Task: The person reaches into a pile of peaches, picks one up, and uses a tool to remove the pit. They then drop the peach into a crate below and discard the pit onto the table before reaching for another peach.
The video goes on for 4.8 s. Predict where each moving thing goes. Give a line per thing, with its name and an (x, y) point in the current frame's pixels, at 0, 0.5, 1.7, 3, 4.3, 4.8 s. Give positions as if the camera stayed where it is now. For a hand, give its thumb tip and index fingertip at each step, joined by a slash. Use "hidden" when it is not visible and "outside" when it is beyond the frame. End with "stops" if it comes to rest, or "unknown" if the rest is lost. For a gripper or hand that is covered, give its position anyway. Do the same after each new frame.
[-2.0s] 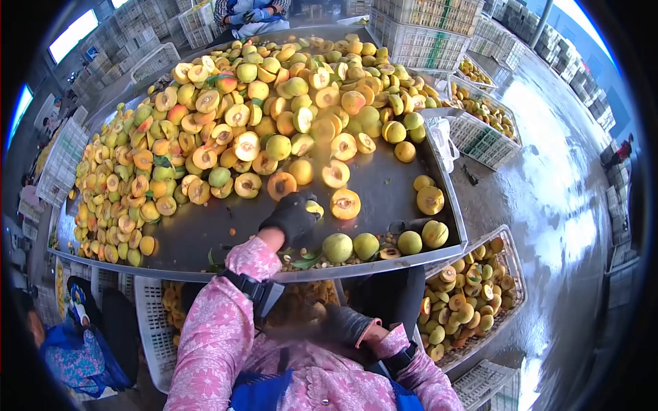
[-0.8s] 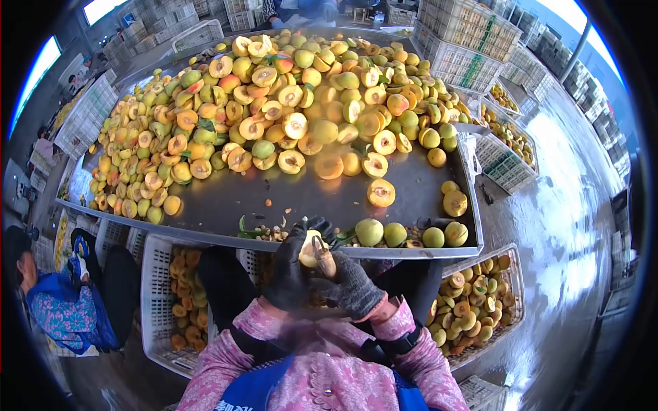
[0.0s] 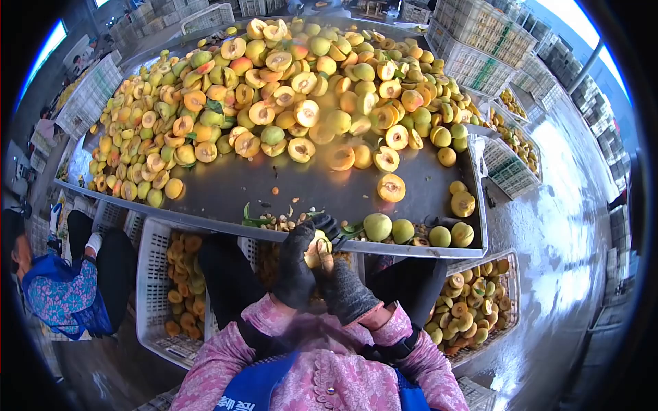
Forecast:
wooden-handled pitting tool: (325, 257) (313, 268) hidden (343, 267) (325, 278) (321, 287)
pale yellow peach half: (317, 249) (313, 252) (206, 249) hidden hidden hidden
yellow-orange peach half: (391, 187) (391, 187) (391, 187) (319, 249) (318, 265) (316, 270)
left hand: (318, 239)/(325, 224) (312, 250)/(318, 240) (206, 234)/(209, 224) (317, 255)/(320, 237) (316, 266)/(325, 248) (317, 263)/(324, 251)
right hand: (311, 268)/(309, 257) (309, 291)/(307, 273) (312, 308)/(313, 298) (339, 290)/(336, 272) (322, 295)/(318, 287) (321, 308)/(310, 302)

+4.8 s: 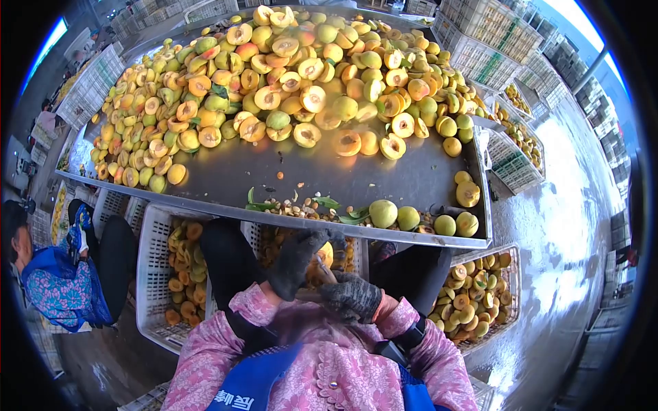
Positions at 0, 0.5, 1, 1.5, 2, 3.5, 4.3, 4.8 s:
wooden-handled pitting tool: (326, 272) (322, 274) (333, 252) (344, 230) (354, 208) (327, 245) (322, 261) (318, 267)
yellow-orange peach half: (322, 255) (304, 250) hidden hidden hidden hidden hidden hidden
yellow peach half: (306, 135) (306, 135) (306, 135) (317, 144) (332, 223) (324, 227) (320, 245) (318, 250)
left hand: (323, 248)/(330, 235) (291, 235)/(298, 227) (229, 166)/(224, 157) (320, 149)/(319, 139) (327, 227)/(338, 203) (325, 229)/(326, 213) (323, 242)/(331, 234) (319, 239)/(326, 235)
right hand: (326, 294)/(315, 288) (328, 290)/(317, 288) (330, 291)/(330, 283) (343, 273)/(342, 264) (338, 222)/(343, 215) (326, 265)/(317, 240) (317, 279)/(315, 270) (314, 290)/(312, 277)

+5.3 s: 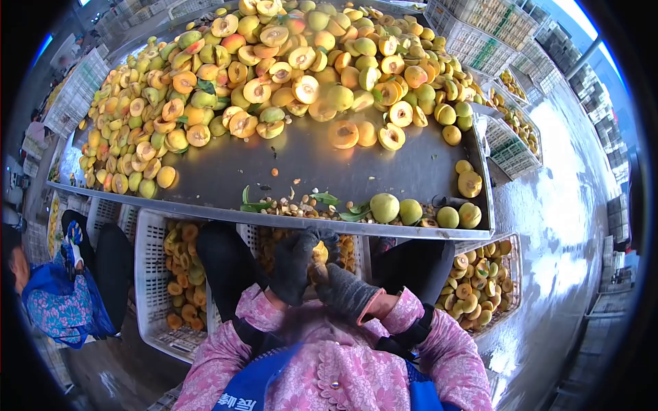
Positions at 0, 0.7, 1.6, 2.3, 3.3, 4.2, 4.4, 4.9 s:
wooden-handled pitting tool: (319, 272) (308, 272) hidden (346, 256) (310, 254) (304, 264) (303, 263) (292, 263)
yellow-orange peach half: (243, 124) (243, 124) (242, 122) (251, 165) (296, 253) (293, 254) (295, 251) (285, 248)
left hand: (313, 239)/(324, 238) (308, 235)/(323, 235) (243, 120)/(224, 117) (243, 159)/(263, 151) (294, 247)/(296, 229) (297, 254)/(295, 238) (292, 248)/(292, 234) (287, 244)/(283, 230)
right hand: (315, 289)/(313, 278) (311, 297)/(298, 290) (333, 289)/(335, 279) (344, 287)/(338, 272) (309, 278)/(308, 263) (305, 284)/(309, 268) (302, 282)/(301, 268) (289, 286)/(291, 265)

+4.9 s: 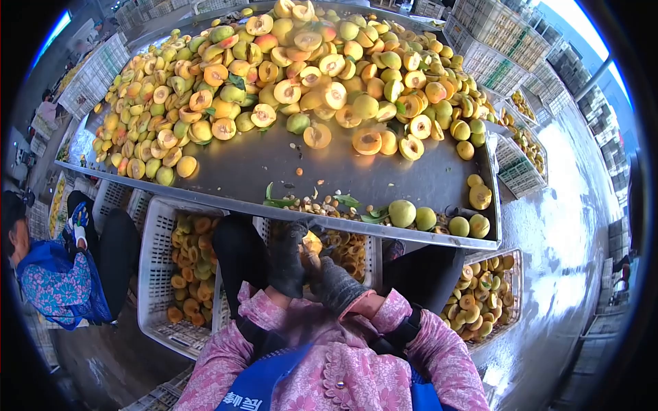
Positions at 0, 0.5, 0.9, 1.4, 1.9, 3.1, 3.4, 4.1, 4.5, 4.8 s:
wooden-handled pitting tool: (313, 260) (308, 260) (305, 260) (315, 270) (338, 279) (345, 245) (339, 245) (326, 261) (323, 266) (328, 274)
yellow-orange peach half: (311, 244) (306, 245) (304, 243) (297, 243) hidden hidden hidden hidden hidden hidden
yellow-orange peach half: (317, 136) (317, 136) (317, 136) (317, 136) (317, 136) (326, 233) (328, 239) (325, 246) (324, 246) (320, 246)
left hand: (313, 240)/(309, 226) (303, 239)/(301, 228) (296, 230)/(300, 231) (302, 241)/(303, 234) (213, 179)/(209, 173) (339, 229)/(335, 202) (328, 231)/(330, 217) (329, 247)/(329, 227) (321, 238)/(329, 226) (322, 239)/(324, 223)
right hand: (307, 283)/(310, 262) (307, 278)/(316, 266) (298, 280)/(301, 264) (314, 286)/(308, 280) (339, 299)/(335, 279) (347, 274)/(343, 245) (342, 270)/(333, 229) (330, 288)/(326, 272) (326, 287)/(314, 279) (336, 294)/(320, 285)

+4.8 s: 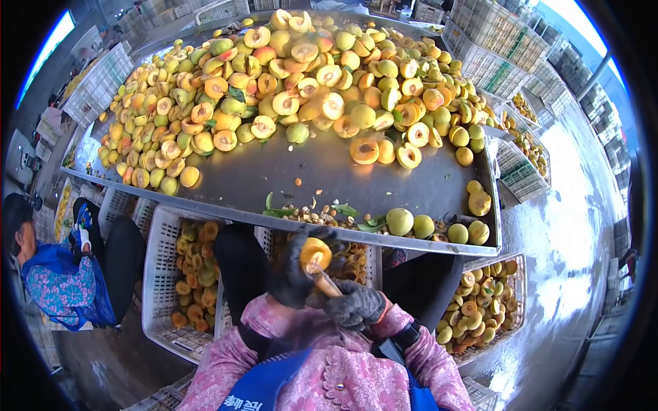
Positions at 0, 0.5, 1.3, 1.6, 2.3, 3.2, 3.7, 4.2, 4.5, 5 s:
wooden-handled pitting tool: (324, 282) (358, 264) (410, 234) (378, 225) (331, 280) (339, 255) (329, 268) (325, 276) (339, 282) hidden
orange peach half: (364, 150) (364, 150) (370, 187) (350, 241) (336, 253) (329, 250) (327, 256) (324, 256) (316, 252) hidden
left hand: (317, 248)/(320, 232) (236, 193)/(233, 185) (373, 179)/(379, 181) (357, 253)/(362, 225) (345, 261)/(342, 232) (326, 247)/(333, 234) (326, 259)/(328, 242) (319, 246)/(326, 235) (316, 249)/(316, 233) (227, 166)/(219, 158)
right hand: (331, 301)/(316, 292) (345, 298)/(345, 289) (391, 251)/(396, 242) (360, 245)/(370, 223) (331, 300)/(325, 276) (335, 277)/(330, 262) (329, 290)/(324, 275) (328, 295)/(318, 285) (338, 298)/(328, 294) (338, 300)/(341, 288)

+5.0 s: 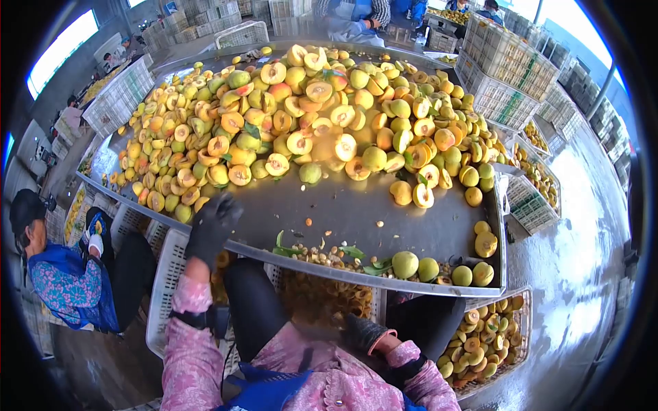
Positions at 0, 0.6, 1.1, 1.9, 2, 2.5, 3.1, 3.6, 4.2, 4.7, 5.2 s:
wooden-handled pitting tool: hidden hidden (344, 292) (339, 293) (338, 294) (334, 306) (329, 310) (326, 309) (325, 314) (319, 312) (325, 311)
red-tinged peach half: (299, 143) (301, 152) (316, 270) (328, 289) (328, 290) (325, 297) (325, 296) (322, 294) (323, 298) (318, 294) (326, 293)
left hand: (240, 207)/(233, 198) (308, 150)/(305, 143) (320, 264)/(330, 253) (326, 282)/(332, 272) (326, 287)/(330, 272) (323, 291)/(328, 278) (321, 278)/(330, 276) (324, 287)/(328, 276) (322, 285)/(330, 281) (310, 279)/(323, 280) (321, 287)/(326, 278)
right hand: (340, 336)/(344, 324) (353, 326)/(356, 310) (343, 316)/(339, 294) (336, 321)/(327, 300) (337, 320)/(329, 301) (337, 330)/(333, 307) (331, 329)/(328, 319) (327, 330)/(327, 324) (318, 333)/(317, 323) (316, 326)/(311, 321) (326, 331)/(320, 328)

